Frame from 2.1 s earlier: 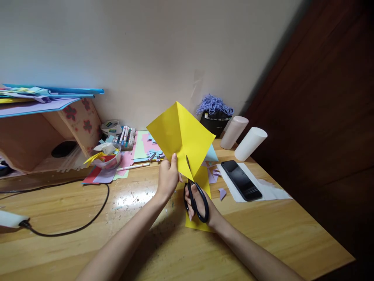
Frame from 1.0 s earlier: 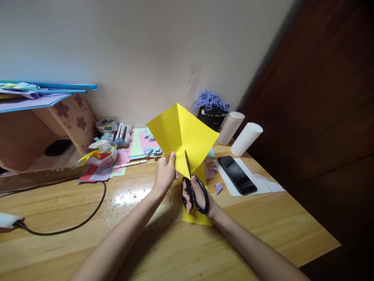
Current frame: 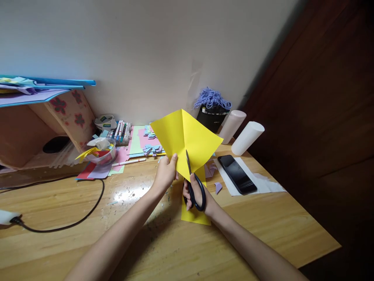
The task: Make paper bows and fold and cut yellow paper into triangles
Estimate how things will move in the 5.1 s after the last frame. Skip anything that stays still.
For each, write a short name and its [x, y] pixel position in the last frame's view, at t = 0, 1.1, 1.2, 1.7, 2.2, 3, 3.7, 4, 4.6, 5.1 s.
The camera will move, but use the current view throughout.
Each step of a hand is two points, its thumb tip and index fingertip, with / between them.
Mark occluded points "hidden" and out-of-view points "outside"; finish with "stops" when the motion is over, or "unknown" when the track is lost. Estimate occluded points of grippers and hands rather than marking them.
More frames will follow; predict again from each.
black scissors: [193, 183] [193, 180] [193, 180] [193, 178] [189, 181] [184, 200] [184, 193] stops
yellow paper sheet: [185, 143] [184, 144] [184, 143] [180, 149] [173, 160] [165, 174] [161, 162] [163, 164] [165, 161] [166, 160]
right hand: [191, 172]/[184, 186] [186, 171]/[185, 184] [186, 171]/[185, 184] [187, 169]/[185, 183] [185, 170]/[185, 187] [176, 187]/[180, 206] [185, 186]/[180, 204] [188, 186]/[181, 209] [186, 186]/[181, 207] [179, 190]/[179, 199]

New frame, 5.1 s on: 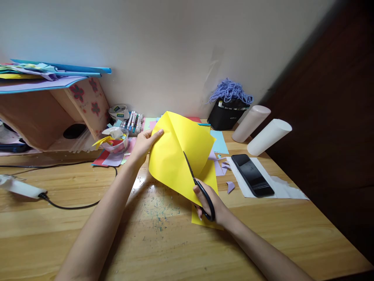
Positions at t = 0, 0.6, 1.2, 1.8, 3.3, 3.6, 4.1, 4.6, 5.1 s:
yellow paper sheet: [178, 153] [176, 154] [181, 158] [178, 156] [179, 164] [179, 164] [179, 165] stops
left hand: [164, 132]/[164, 135] [165, 133]/[166, 138] [169, 134]/[170, 138] [168, 134]/[169, 138] [176, 141]/[176, 147] [177, 141]/[176, 148] [177, 141]/[175, 148] [179, 143]/[178, 148] [180, 144]/[179, 149]
right hand: [191, 185]/[190, 193] [198, 189]/[191, 198] [196, 189]/[189, 195] [193, 189]/[191, 197] [202, 184]/[190, 194] [199, 183]/[191, 193] [195, 183]/[192, 192] [203, 182]/[191, 191] [198, 182]/[192, 190]

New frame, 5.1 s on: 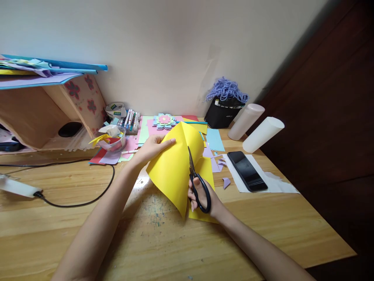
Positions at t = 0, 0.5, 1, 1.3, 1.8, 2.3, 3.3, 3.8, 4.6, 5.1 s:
yellow paper sheet: [175, 164] [177, 165] [177, 165] [177, 166] [178, 168] [178, 169] [173, 174] [172, 176] [174, 188] [174, 189]
left hand: [177, 141]/[176, 146] [179, 142]/[178, 148] [179, 143]/[179, 147] [181, 144]/[180, 149] [183, 145]/[182, 150] [184, 148]/[184, 151] [178, 144]/[176, 151] [181, 143]/[174, 152] [187, 142]/[181, 151] [187, 143]/[181, 152]
right hand: [195, 177]/[188, 186] [200, 177]/[189, 185] [197, 176]/[190, 184] [201, 176]/[191, 184] [198, 175]/[191, 183] [203, 176]/[191, 184] [192, 188]/[189, 193] [197, 187]/[186, 191] [197, 182]/[188, 192] [192, 181]/[187, 188]

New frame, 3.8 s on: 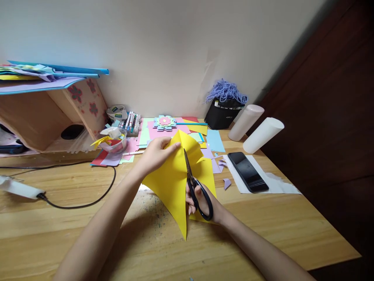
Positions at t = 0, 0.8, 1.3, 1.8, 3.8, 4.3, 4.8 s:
yellow paper sheet: [172, 177] [175, 189] [175, 190] [174, 191] [181, 185] stops
right hand: [197, 188]/[187, 192] [198, 182]/[188, 193] [192, 182]/[187, 189] [199, 181]/[187, 191] [199, 182]/[180, 183] [200, 181]/[182, 185] [197, 182]/[183, 186]

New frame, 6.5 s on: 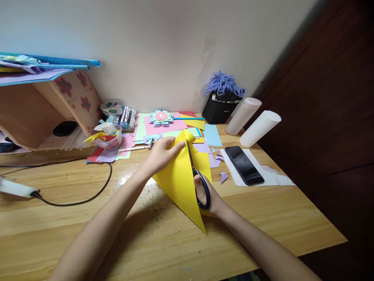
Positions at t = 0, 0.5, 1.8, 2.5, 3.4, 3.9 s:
black scissors: [196, 175] [198, 173] hidden hidden [196, 175] [211, 156]
yellow paper sheet: [179, 180] [182, 181] [179, 187] [179, 188] [180, 189] [152, 151]
left hand: [186, 143]/[179, 152] [189, 144]/[184, 154] [183, 141]/[176, 151] [181, 146]/[178, 152] [184, 148]/[181, 155] [133, 118]/[133, 125]

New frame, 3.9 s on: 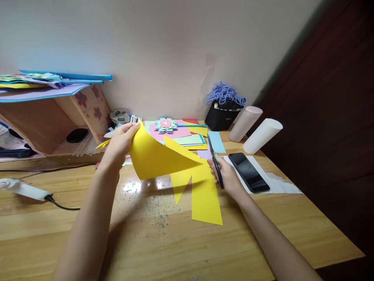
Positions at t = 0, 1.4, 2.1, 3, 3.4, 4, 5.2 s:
yellow paper sheet: [159, 157] [173, 148] [174, 153] stops
yellow paper triangle: [181, 176] [172, 183] [188, 192] [155, 184] stops
left hand: [143, 126]/[143, 133] [155, 141]/[148, 134] [175, 223]/[179, 184] [142, 205]/[153, 198] [155, 209]/[155, 204] [155, 207]/[156, 203] [160, 215]/[159, 204]
right hand: [208, 160]/[211, 169] [194, 166]/[191, 167] [203, 214]/[193, 222] [160, 214]/[158, 216] [164, 216]/[160, 214] [165, 214]/[164, 217] [169, 213]/[164, 215]

